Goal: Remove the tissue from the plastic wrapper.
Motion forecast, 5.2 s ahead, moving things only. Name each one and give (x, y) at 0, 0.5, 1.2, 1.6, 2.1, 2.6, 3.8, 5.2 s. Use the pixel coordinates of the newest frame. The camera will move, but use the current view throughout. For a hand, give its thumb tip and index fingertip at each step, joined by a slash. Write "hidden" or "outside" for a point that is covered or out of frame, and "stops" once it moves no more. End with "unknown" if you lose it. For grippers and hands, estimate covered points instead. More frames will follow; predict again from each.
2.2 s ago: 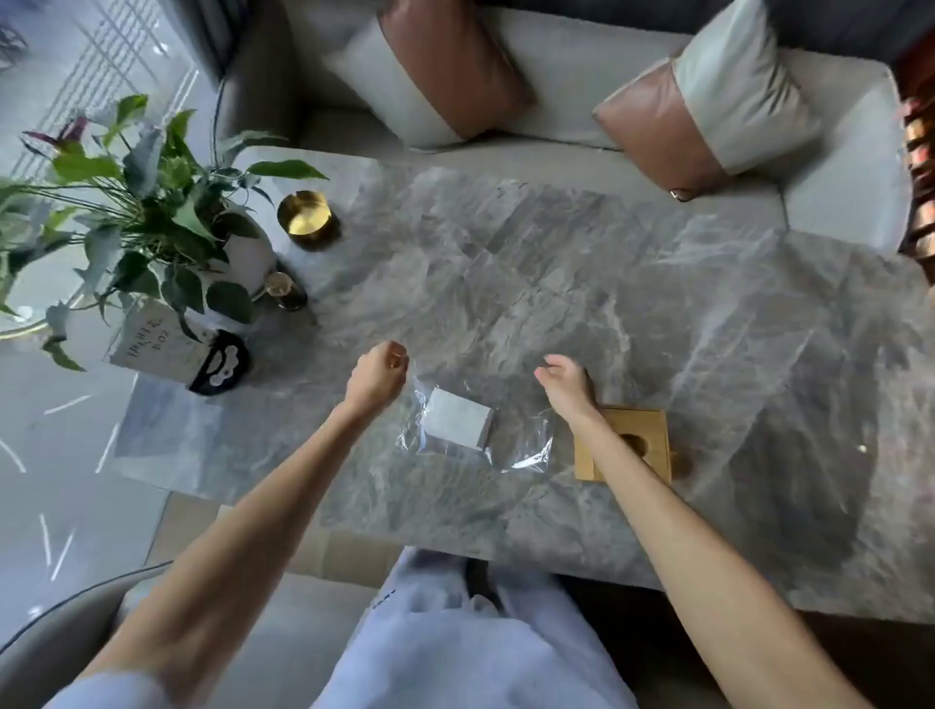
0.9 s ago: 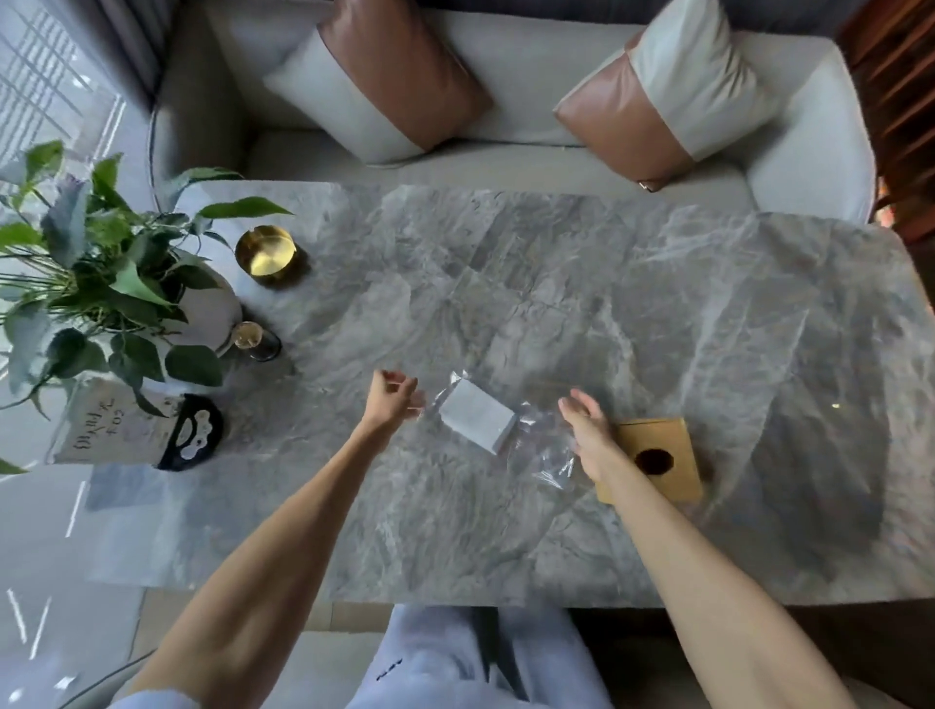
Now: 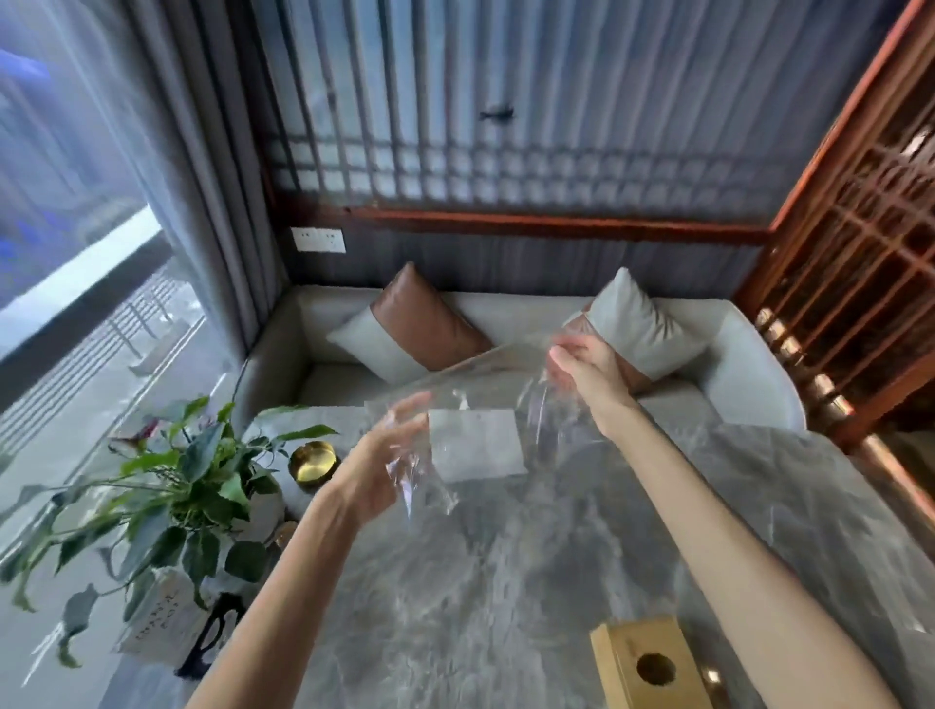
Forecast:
clear plastic wrapper: (479, 421) (501, 278) (515, 280) (587, 168) (650, 145) (569, 113) (459, 226) (517, 260)
white tissue stack: (476, 444) (478, 287) (538, 384) (596, 287) (653, 312) (574, 277) (486, 307) (516, 365)
left hand: (424, 418)/(435, 399) (478, 340)/(486, 300) (414, 318)/(431, 319) (315, 75)/outside outside outside (435, 99)/(465, 72) (504, 125)/(538, 59)
right hand: (552, 357)/(553, 348) (484, 170)/(466, 232) (508, 172)/(492, 203) (574, 47)/(560, 107) outside/(601, 38) (761, 23)/(718, 50) (449, 51)/(448, 34) (601, 63)/(605, 56)

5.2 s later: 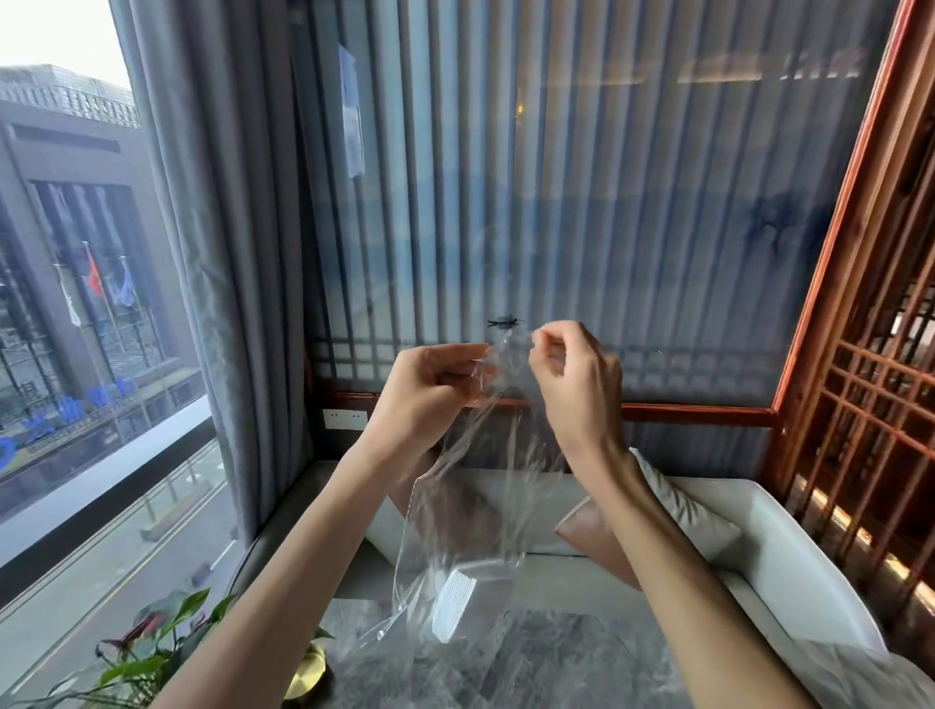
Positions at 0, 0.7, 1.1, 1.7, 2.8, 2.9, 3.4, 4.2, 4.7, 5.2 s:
clear plastic wrapper: (465, 512) (425, 479) (532, 472) (645, 504) (461, 505) (467, 508) (449, 521) (461, 472) (483, 447) (438, 428)
white tissue stack: (467, 604) (445, 571) (600, 568) (706, 608) (485, 572) (481, 579) (482, 606) (490, 577) (508, 558) (497, 514)
left hand: (470, 390)/(493, 349) (394, 341)/(393, 271) (413, 393)/(414, 355) (500, 420)/(512, 389) (508, 385)/(523, 378) (510, 388)/(527, 379) (473, 385)/(496, 378) (459, 354)/(481, 355) (432, 345)/(457, 346) (422, 368)/(451, 305)
right hand: (541, 345)/(544, 341) (543, 434)/(560, 385) (589, 387)/(585, 335) (674, 402)/(658, 351) (567, 361)/(573, 337) (514, 371)/(521, 355) (484, 359)/(479, 356) (520, 357)/(545, 334) (677, 356)/(674, 295) (494, 372)/(489, 348)

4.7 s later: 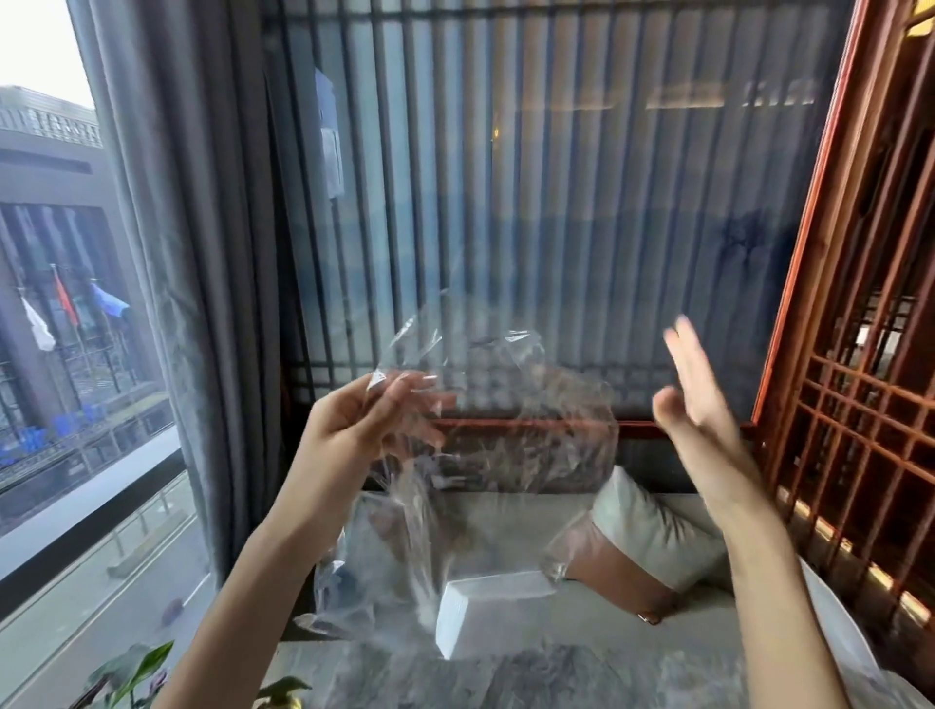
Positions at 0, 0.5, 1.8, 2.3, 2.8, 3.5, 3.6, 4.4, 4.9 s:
clear plastic wrapper: (465, 490) (417, 469) (432, 519) (436, 620) outside outside outside outside outside
white tissue stack: (494, 614) (481, 562) (545, 649) outside outside outside outside outside outside
left hand: (408, 381)/(435, 381) (398, 405)/(427, 340) (535, 263)/(517, 284) (453, 425)/(432, 430) outside outside outside outside outside
right hand: (663, 389)/(655, 321) (474, 407)/(468, 381) (508, 448)/(512, 408) (528, 560)/(513, 513) outside outside outside outside outside

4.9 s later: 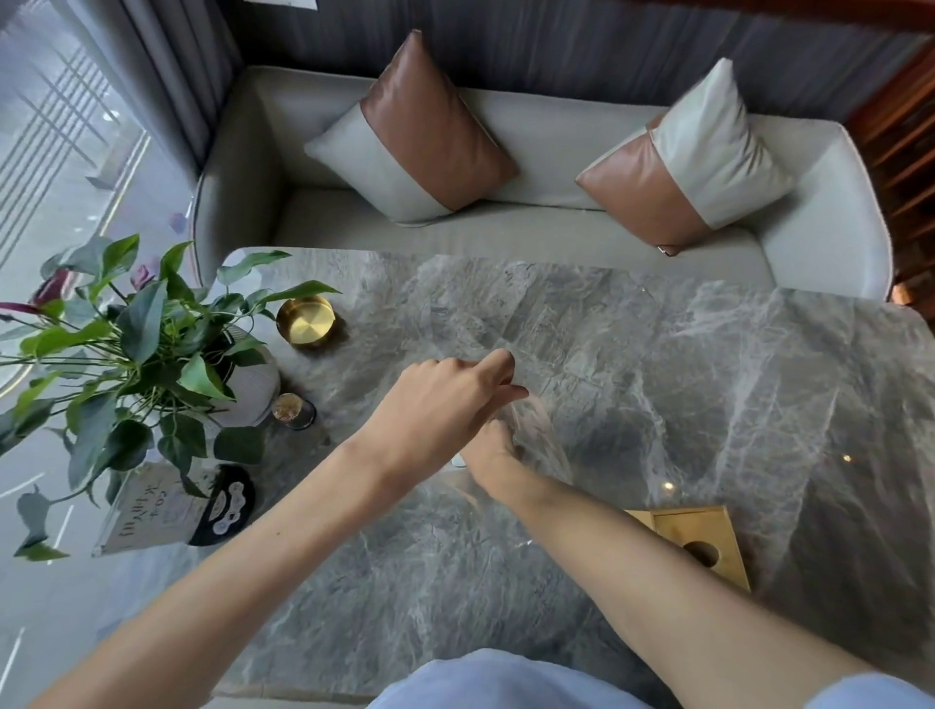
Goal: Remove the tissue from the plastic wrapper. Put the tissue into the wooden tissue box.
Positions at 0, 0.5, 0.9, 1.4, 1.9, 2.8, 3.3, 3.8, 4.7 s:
clear plastic wrapper: (504, 460) (500, 452) (471, 451) (438, 434) (462, 451) (452, 478) (442, 488) stops
white tissue stack: (467, 458) (486, 428) (442, 450) (464, 468) (691, 396) (725, 457) (732, 456) stops
wooden tissue box: (695, 551) (695, 551) (695, 551) (695, 551) (695, 551) (695, 551) (695, 551) (684, 539) (608, 421)
left hand: (531, 387)/(497, 375) (515, 388)/(481, 380) (499, 384)/(463, 377) (474, 352)/(437, 344) (486, 435)/(472, 424) (450, 642)/(482, 595) (482, 565)/(492, 512) (675, 543)/(665, 515) (575, 426)/(566, 406)
right hand: (486, 435)/(478, 425) (472, 437)/(461, 432) (466, 435)/(455, 446) (494, 438)/(464, 436) (725, 391)/(700, 377) (745, 436)/(734, 445) (742, 458)/(753, 446) (740, 524)/(701, 524) (645, 425)/(642, 401)

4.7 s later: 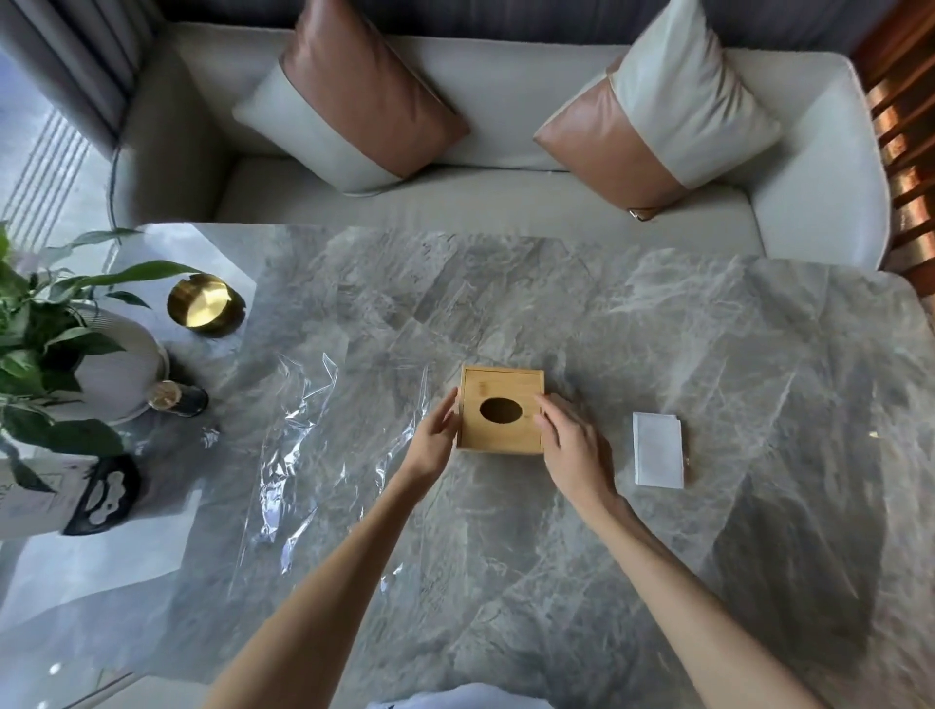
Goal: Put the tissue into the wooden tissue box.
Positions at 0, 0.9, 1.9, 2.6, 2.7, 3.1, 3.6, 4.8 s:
white tissue stack: (659, 450) (659, 450) (658, 450) (653, 427) (651, 426) (637, 446) (636, 445) (641, 439)
left hand: (459, 417)/(458, 394) (445, 447)/(455, 399) (632, 442)/(615, 436) (641, 442)/(638, 418) (626, 442)/(637, 422) (616, 462)/(630, 420) (618, 457)/(611, 419) (617, 444)/(618, 429)
right hand: (536, 416)/(538, 389) (526, 335)/(523, 321) (679, 446)/(674, 454) (643, 459)/(647, 433) (647, 459)/(660, 419) (650, 459)/(656, 428) (647, 456)/(654, 421) (659, 454)/(661, 428)

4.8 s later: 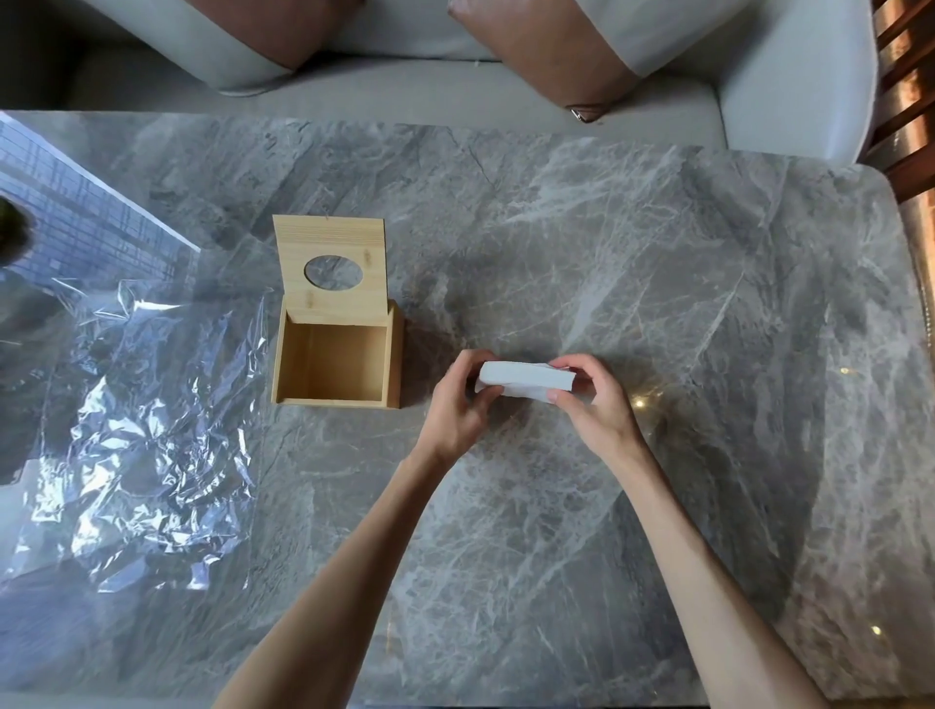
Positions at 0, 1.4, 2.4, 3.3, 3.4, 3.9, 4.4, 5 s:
white tissue stack: (526, 380) (314, 345) (324, 369) (329, 369) (329, 369) (329, 369) (329, 369) (335, 357)
left hand: (497, 387)/(497, 368) (280, 388)/(286, 339) (296, 394)/(296, 353) (291, 372)/(276, 306) (278, 349)/(269, 281) (277, 311)/(275, 260) (264, 274)/(289, 296) (294, 354)/(298, 322)
right hand: (552, 397)/(550, 365) (324, 334)/(317, 307) (338, 378)/(348, 337) (362, 319)/(356, 285) (407, 302)/(437, 288) (420, 282)/(423, 287) (394, 273)/(371, 297) (384, 345)/(412, 327)

